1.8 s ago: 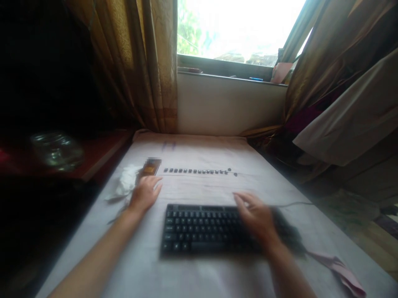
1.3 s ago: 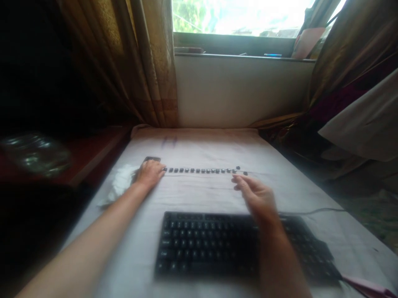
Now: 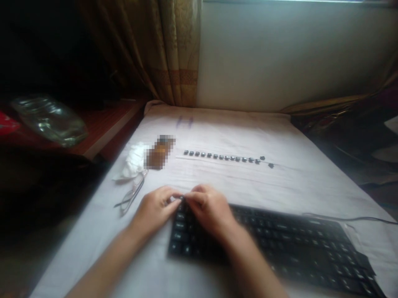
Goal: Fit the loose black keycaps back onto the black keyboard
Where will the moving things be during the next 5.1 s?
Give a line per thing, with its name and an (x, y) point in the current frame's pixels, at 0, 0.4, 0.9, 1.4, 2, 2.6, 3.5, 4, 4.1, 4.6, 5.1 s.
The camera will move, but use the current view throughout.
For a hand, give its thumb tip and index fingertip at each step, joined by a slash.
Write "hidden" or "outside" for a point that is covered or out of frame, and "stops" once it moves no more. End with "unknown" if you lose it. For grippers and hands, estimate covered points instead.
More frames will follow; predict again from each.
black keycap: (186, 152) (186, 152) (186, 152) (186, 152) (186, 152) (186, 152) (185, 156) (196, 199) (195, 200) hidden hidden
left hand: (179, 201)/(183, 197) (180, 201)/(184, 198) (180, 200)/(185, 197) (180, 201)/(183, 198) (182, 198)/(177, 199) (173, 183)/(170, 189) (171, 182)/(170, 189) (181, 200)/(184, 201) (184, 206)/(190, 200) (186, 210)/(195, 202) (187, 208)/(194, 201)
right hand: (188, 198)/(182, 199) (185, 199)/(182, 197) (186, 200)/(184, 200) (186, 200)/(183, 201) (185, 200)/(184, 205) (200, 172)/(198, 174) (186, 156)/(186, 157) (201, 204)/(196, 202) (200, 203)/(195, 202) (198, 203)/(195, 203) (201, 203)/(199, 206)

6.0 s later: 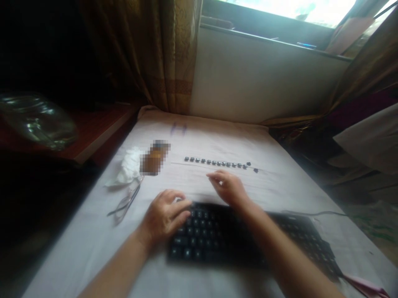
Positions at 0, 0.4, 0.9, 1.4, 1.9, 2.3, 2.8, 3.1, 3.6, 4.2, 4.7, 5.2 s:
black keycap: (187, 159) (187, 159) (193, 167) (200, 205) (200, 204) (200, 204) (201, 205) hidden hidden hidden hidden hidden
black keycap: (192, 160) (192, 160) (192, 160) (192, 160) (192, 160) (192, 160) (192, 160) (192, 160) (192, 159) (205, 204) stops
left hand: (187, 211)/(191, 203) (178, 197)/(180, 202) (179, 198)/(181, 203) (196, 221)/(200, 210) (196, 220)/(200, 207) (195, 220)/(200, 208) (195, 219)/(200, 209) (194, 219)/(200, 208) (194, 218)/(200, 208) (194, 218)/(201, 207) (201, 225)/(206, 209) (201, 225)/(206, 208)
right hand: (211, 177)/(205, 176) (190, 160)/(189, 159) (195, 169)/(194, 168) (203, 207)/(200, 208) (202, 206)/(201, 209) (202, 206)/(200, 208) (205, 205)/(201, 205) (205, 173)/(203, 176) (192, 159)/(192, 159) (210, 209)/(205, 205) (209, 208)/(205, 208) (212, 206)/(210, 209)

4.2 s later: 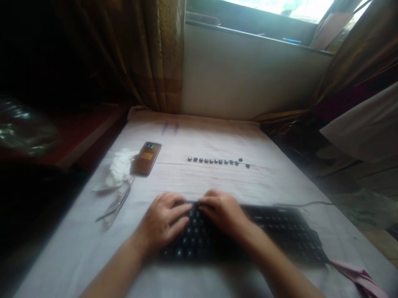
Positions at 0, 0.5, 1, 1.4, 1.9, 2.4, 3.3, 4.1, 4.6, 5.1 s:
black keycap: (190, 159) (190, 159) (190, 159) (190, 159) (190, 159) (190, 159) (190, 159) (190, 159) (204, 184) (206, 206)
left hand: (185, 218)/(192, 207) (192, 225)/(198, 209) (192, 225)/(197, 207) (193, 224)/(197, 206) (193, 224)/(199, 208) (191, 221)/(196, 207) (193, 222)/(198, 209) (190, 222)/(195, 207) (188, 219)/(193, 206) (199, 232)/(205, 211)
right hand: (202, 208)/(197, 205) (201, 207)/(198, 207) (203, 205)/(202, 208) (202, 206)/(199, 206) (203, 205)/(200, 207) (202, 205)/(199, 205) (200, 206)/(198, 211) (191, 160)/(191, 158) (206, 187)/(203, 186) (208, 208)/(206, 210)

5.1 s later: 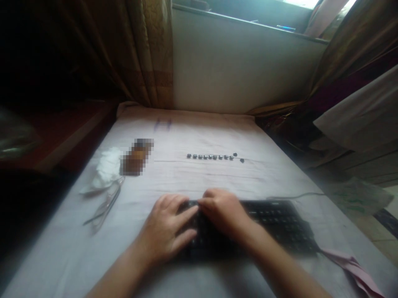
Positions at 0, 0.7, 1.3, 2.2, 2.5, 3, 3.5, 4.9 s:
black keyboard: (233, 228) (233, 228) (233, 228) (233, 230) (235, 231) (218, 241) (214, 236) (214, 236)
black keycap: (189, 156) (189, 156) (189, 156) (189, 156) (189, 156) (189, 156) (189, 156) (188, 204)
left hand: (192, 230)/(198, 209) (193, 230)/(198, 208) (193, 231)/(197, 208) (191, 227)/(191, 203) (185, 221)/(186, 201) (143, 191)/(150, 186) unknown
right hand: (201, 205)/(199, 208) (201, 205)/(201, 209) (202, 205)/(199, 207) (267, 191)/(261, 186) (284, 199)/(278, 193) (258, 184)/(252, 181) (195, 157)/(193, 154) (189, 208)/(187, 207)

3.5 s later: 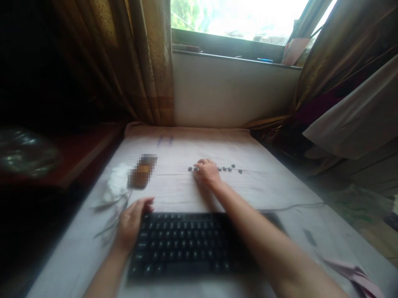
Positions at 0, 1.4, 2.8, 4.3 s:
black keycap: (190, 169) (190, 214) (189, 215) hidden
right hand: (196, 170)/(194, 167) (191, 218)/(190, 218) (191, 216)/(187, 217) (200, 172)/(198, 168)

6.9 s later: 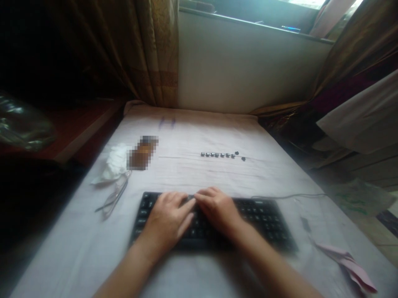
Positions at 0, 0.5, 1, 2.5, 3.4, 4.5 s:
black keyboard: (211, 222) (212, 224) (223, 227) (205, 225) stops
black keycap: (203, 154) (203, 154) (203, 154) (203, 154) (202, 154) (205, 201)
left hand: (190, 213)/(196, 201) (189, 211)/(193, 202) (161, 203)/(164, 192) (210, 253)/(211, 232) (212, 252)/(210, 230) (203, 237)/(203, 220)
right hand: (198, 199)/(192, 200) (239, 195)/(231, 192) (280, 207)/(272, 204) (234, 168)/(230, 169) (202, 155)/(202, 156) (208, 204)/(203, 200)

